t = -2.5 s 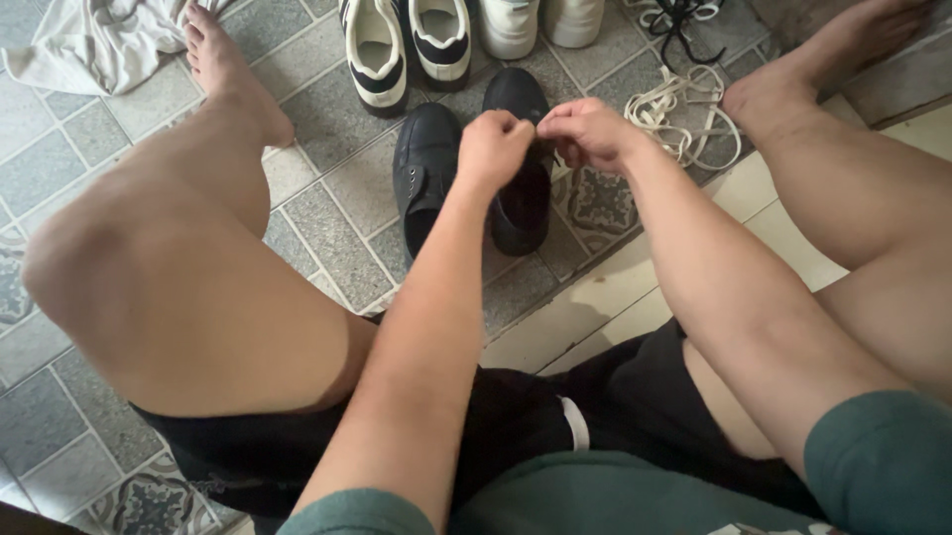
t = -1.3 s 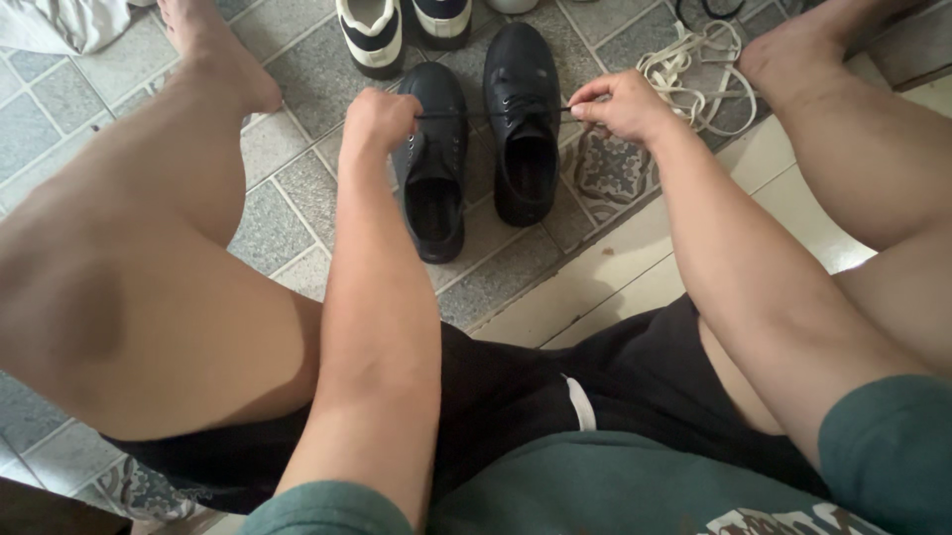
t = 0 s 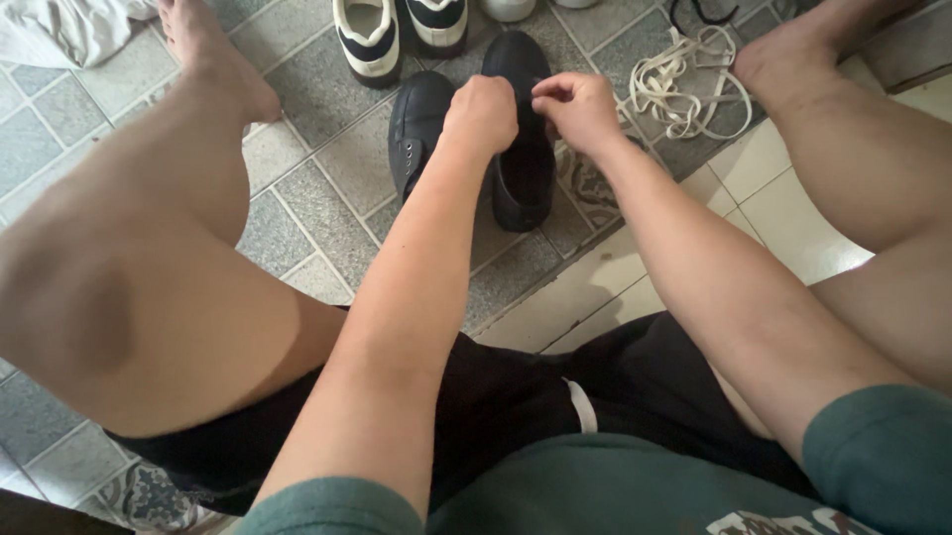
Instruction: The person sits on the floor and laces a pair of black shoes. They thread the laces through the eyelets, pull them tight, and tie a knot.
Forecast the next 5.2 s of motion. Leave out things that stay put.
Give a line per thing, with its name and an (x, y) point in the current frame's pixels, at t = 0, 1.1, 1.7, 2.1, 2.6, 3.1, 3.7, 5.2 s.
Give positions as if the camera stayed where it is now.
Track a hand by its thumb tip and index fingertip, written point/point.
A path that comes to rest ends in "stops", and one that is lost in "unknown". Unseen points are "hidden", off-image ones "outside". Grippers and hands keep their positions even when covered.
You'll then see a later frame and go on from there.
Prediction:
left hand: (503, 117)/(501, 107) (526, 122)/(536, 132) (529, 102)/(518, 112) (521, 106)/(509, 107) (522, 113)/(525, 100) (527, 118)/(520, 116) (518, 106)/(515, 106) (528, 108)/(517, 92)

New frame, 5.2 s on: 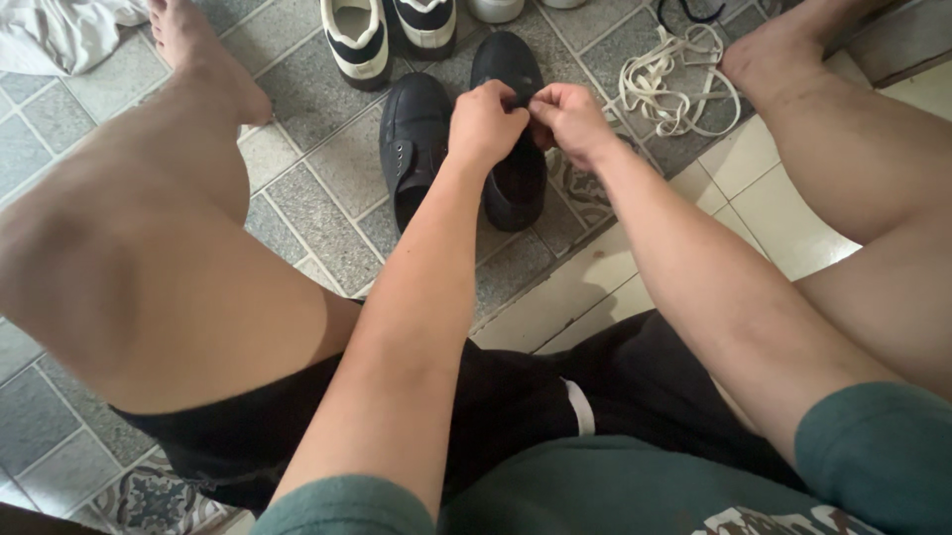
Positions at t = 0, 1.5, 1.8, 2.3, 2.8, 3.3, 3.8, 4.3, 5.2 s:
black shoelace: (525, 106) (527, 117) (517, 115) (514, 121) (512, 119) (525, 122) (521, 118) (520, 119) (516, 125)
left hand: (519, 112)/(508, 96) (519, 118)/(505, 117) (500, 117)/(490, 119) (503, 127)/(501, 117) (494, 117)/(508, 91) (513, 127)/(502, 122) (513, 138)/(503, 112) (513, 119)/(501, 115) (494, 117)/(486, 110)
right hand: (532, 101)/(532, 109) (535, 106)/(536, 109) (540, 109)/(546, 113) (526, 119)/(533, 126) (525, 142)/(536, 149) (535, 125)/(547, 127) (533, 125)/(532, 119) (534, 125)/(536, 117) (530, 130)/(534, 127)

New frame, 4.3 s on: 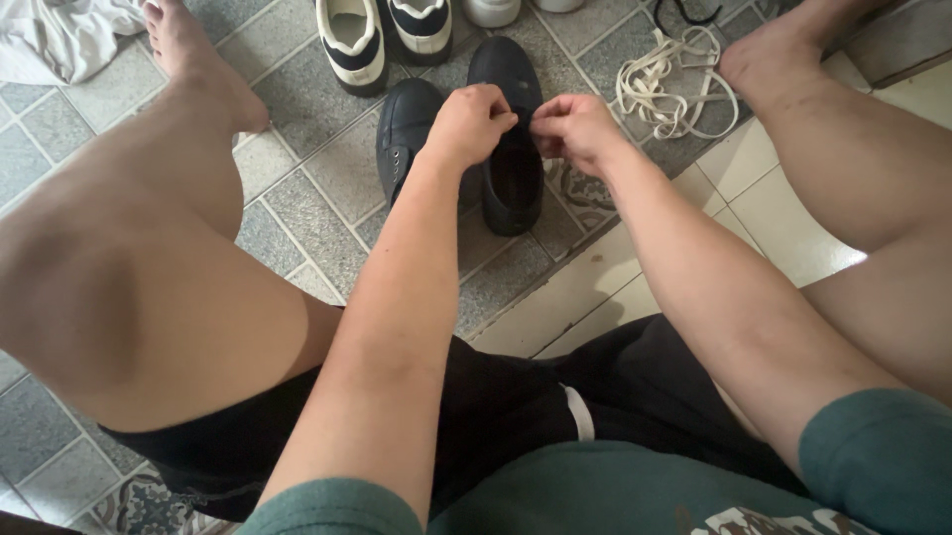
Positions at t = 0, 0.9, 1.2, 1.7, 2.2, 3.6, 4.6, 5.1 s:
black shoe: (510, 138) (510, 138) (510, 138) (510, 138) (510, 138) (514, 122) (498, 69) (602, 75)
bundle of white shoelaces: (672, 86) (672, 86) (672, 86) (672, 86) (672, 86) (672, 86) (571, 185) outside
black shoelace: (522, 120) (518, 125) (514, 127) (515, 129) (521, 111) (521, 111) outside (616, 24)
left hand: (516, 120)/(504, 115) (497, 118)/(488, 111) (484, 131)/(478, 113) (479, 133)/(481, 136) (506, 151)/(510, 101) (492, 147)/(470, 84) (453, 26)/outside (586, 38)/(597, 14)
right hand: (537, 125)/(539, 117) (533, 130)/(537, 127) (535, 138)/(541, 132) (542, 133)/(550, 130) (542, 134)/(536, 100) (592, 115)/(607, 88) (563, 135)/(573, 134) (660, 12)/(664, 15)

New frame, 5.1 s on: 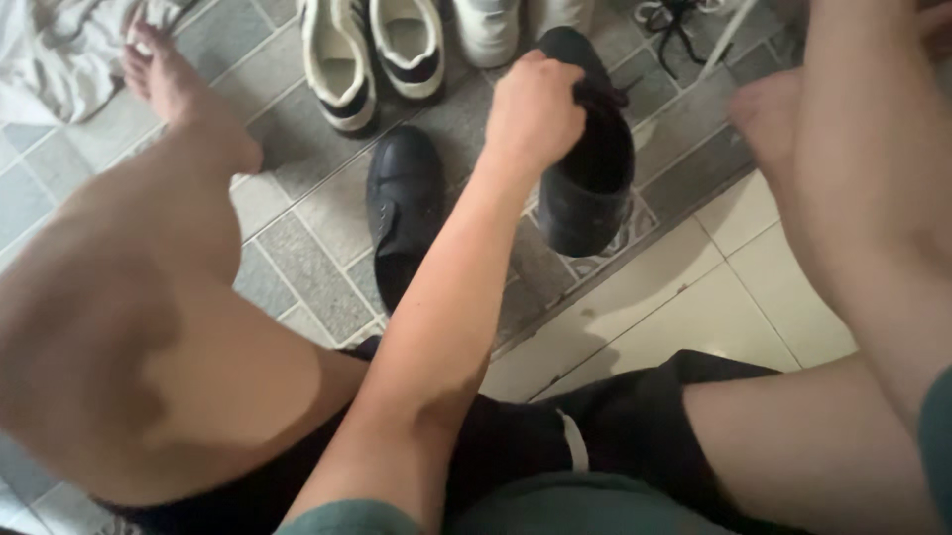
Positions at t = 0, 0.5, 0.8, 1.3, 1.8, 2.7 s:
black shoe: (586, 143) (618, 101) (629, 84) (641, 118) stops
black shoe: (406, 213) (406, 213) (406, 213) (406, 213) (404, 285) (480, 264)
bundle of white shoelaces: (727, 37) (693, 23) (672, 15) (638, 1) stops
black shoelace: (672, 30) (672, 30) (665, 45) (734, 77) outside (563, 344)
black shoelace: (598, 94) (637, 74) (640, 83) (644, 96) stops
left hand: (568, 103)/(580, 77) (614, 96)/(613, 68) (627, 85)/(614, 25) (561, 161)/(553, 122) (430, 240)/(353, 203) (481, 254)/(489, 227)

